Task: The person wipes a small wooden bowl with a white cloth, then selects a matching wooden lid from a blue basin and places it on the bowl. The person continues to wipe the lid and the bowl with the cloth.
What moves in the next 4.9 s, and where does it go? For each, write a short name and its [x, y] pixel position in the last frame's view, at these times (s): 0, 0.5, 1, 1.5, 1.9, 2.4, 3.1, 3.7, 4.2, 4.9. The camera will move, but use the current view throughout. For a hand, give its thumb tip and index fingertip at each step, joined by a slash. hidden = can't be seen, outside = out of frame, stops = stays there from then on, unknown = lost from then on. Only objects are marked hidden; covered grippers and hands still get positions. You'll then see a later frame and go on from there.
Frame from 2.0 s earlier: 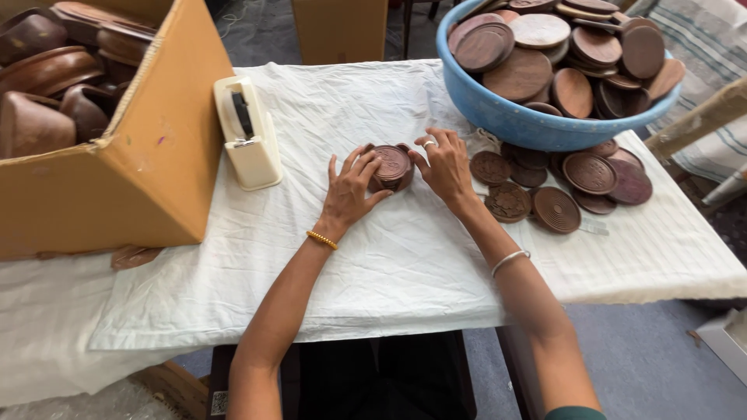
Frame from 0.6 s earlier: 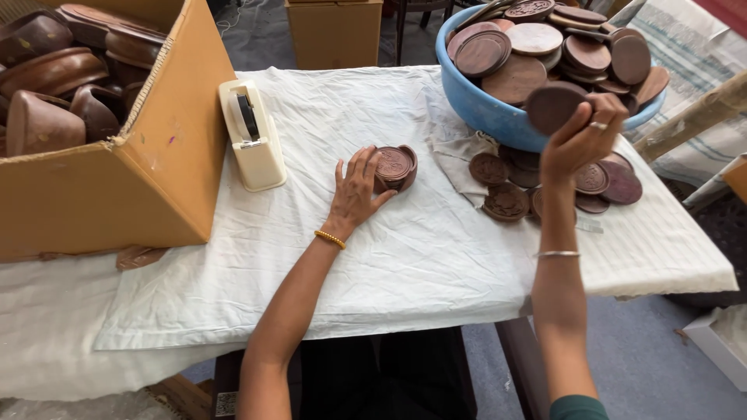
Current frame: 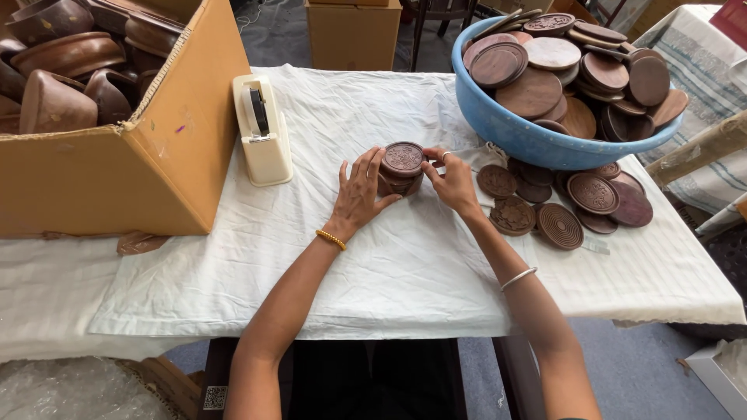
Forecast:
wooden lid with plain reddish back: [403, 157] [396, 159] [395, 158] [395, 161] [395, 162] [444, 140] [628, 123] [617, 111] stops
left hand: [402, 200]/[382, 148] [398, 197]/[387, 152] [400, 196]/[364, 136] [395, 200]/[379, 147] [394, 199]/[383, 153] [399, 200]/[374, 144] [399, 200]/[380, 155] stops
right hand: [421, 164]/[423, 150] [409, 177]/[413, 156] [396, 187]/[412, 153] [398, 185]/[403, 151] [394, 185]/[403, 151] [464, 135]/[463, 132] [663, 134]/[647, 138] [618, 120]/[649, 119] [582, 101]/[591, 98] [610, 65]/[619, 67]

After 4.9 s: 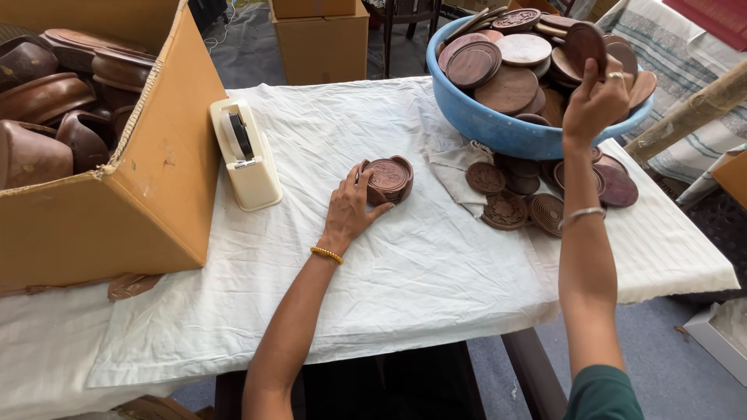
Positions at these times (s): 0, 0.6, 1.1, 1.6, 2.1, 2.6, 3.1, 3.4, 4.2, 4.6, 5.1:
small wooden bowl (coaster holder): [388, 184] [388, 184] [388, 184] [385, 191] [385, 187] [390, 177] [403, 194] [397, 196] [399, 203] [389, 201] [404, 195]
dark carved wooden lid: [585, 49] [381, 178] [382, 178] [384, 179] [384, 177] [393, 171] [413, 189] [406, 191] [407, 204] [363, 163] [360, 191]
wooden coaster with patterned rim: hidden hidden hidden hidden hidden hidden hidden hidden hidden [392, 190] [409, 153]
left hand: [393, 208]/[369, 168] [393, 212]/[365, 161] [392, 211]/[375, 169] [393, 212]/[359, 158] [391, 208]/[361, 159] [396, 201]/[361, 156] [396, 217]/[384, 166] [408, 226]/[372, 156] [396, 197]/[371, 154] [351, 170]/[346, 150] [382, 198]/[348, 145]
right hand: [584, 59]/[593, 60] [397, 184]/[401, 162] [395, 205]/[403, 165] [393, 206]/[401, 163] [392, 203]/[401, 161] [397, 196]/[406, 148] [411, 209]/[402, 156] [406, 213]/[394, 162] [400, 197]/[390, 168] [399, 204]/[389, 174] [412, 169]/[404, 154]

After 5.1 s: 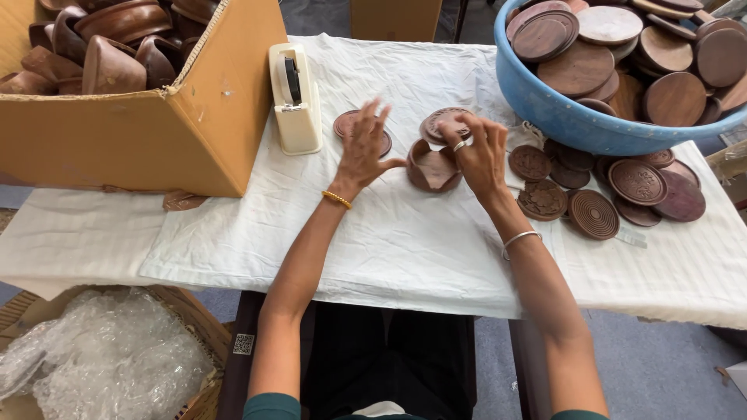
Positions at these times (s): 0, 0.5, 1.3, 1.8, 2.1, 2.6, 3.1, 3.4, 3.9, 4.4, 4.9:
small wooden bowl (coaster holder): [433, 167] [425, 171] [475, 134] stops
wooden coaster with patterned rim: [447, 124] [358, 126] [358, 127] [370, 113] [383, 119] [404, 129] [423, 139] [415, 112] [417, 127] [421, 143] hidden
small white wiping cloth: [516, 142] [516, 142] [516, 147] [499, 98] [406, 136] [439, 135] [435, 127] [431, 105] [434, 122] [424, 124] [433, 112]
left hand: [411, 166]/[386, 106] [382, 138]/[384, 117] [375, 136]/[347, 115] [384, 122]/[360, 101] [391, 130]/[418, 133] [421, 144]/[446, 137] [412, 127]/[439, 129] [399, 112]/[426, 108] [404, 122]/[425, 121] [430, 140]/[433, 143] [394, 127]/[415, 120]
right hand: [447, 141]/[441, 123] [412, 195]/[415, 140] [480, 158]/[501, 127] [514, 106]/[511, 89] [395, 177]/[392, 147] [448, 142]/[457, 105] [431, 125]/[430, 105] [430, 121]/[437, 92] [424, 131]/[422, 99] [421, 130]/[421, 107] [402, 146]/[398, 119]

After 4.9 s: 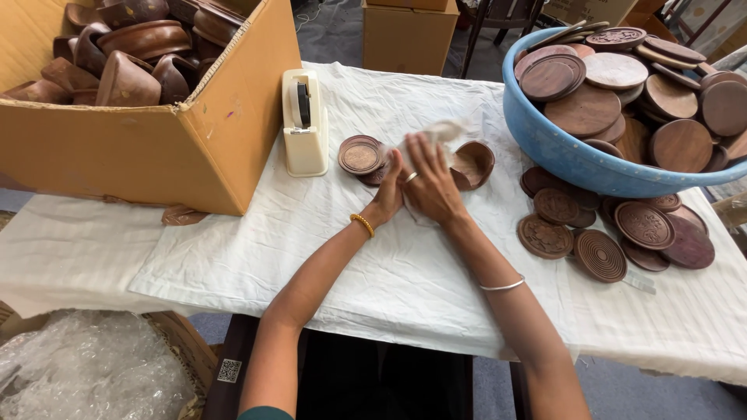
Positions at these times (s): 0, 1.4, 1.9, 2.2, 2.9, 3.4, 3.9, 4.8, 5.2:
wooden coaster with patterned rim: hidden [412, 162] [417, 168] [422, 167] [434, 164] [405, 168] [416, 165] [413, 183] [402, 168]
small white wiping cloth: [434, 142] [464, 150] [458, 148] [431, 153] [446, 151] [449, 139] [432, 154] [422, 169] [419, 169]
left hand: [396, 153]/[417, 146] [416, 162]/[422, 153] [422, 169]/[430, 154] [401, 155]/[417, 149] [428, 182]/[436, 173] [410, 172]/[414, 165] [410, 162]/[409, 159] [419, 179]/[418, 168] [405, 162]/[407, 153]
right hand: [403, 171]/[401, 145] [419, 160]/[419, 135] [415, 165]/[416, 137] [398, 177]/[398, 152] [449, 139]/[454, 133] [411, 174]/[405, 146] [430, 150]/[435, 139] [421, 171]/[418, 151] [419, 167]/[422, 143]

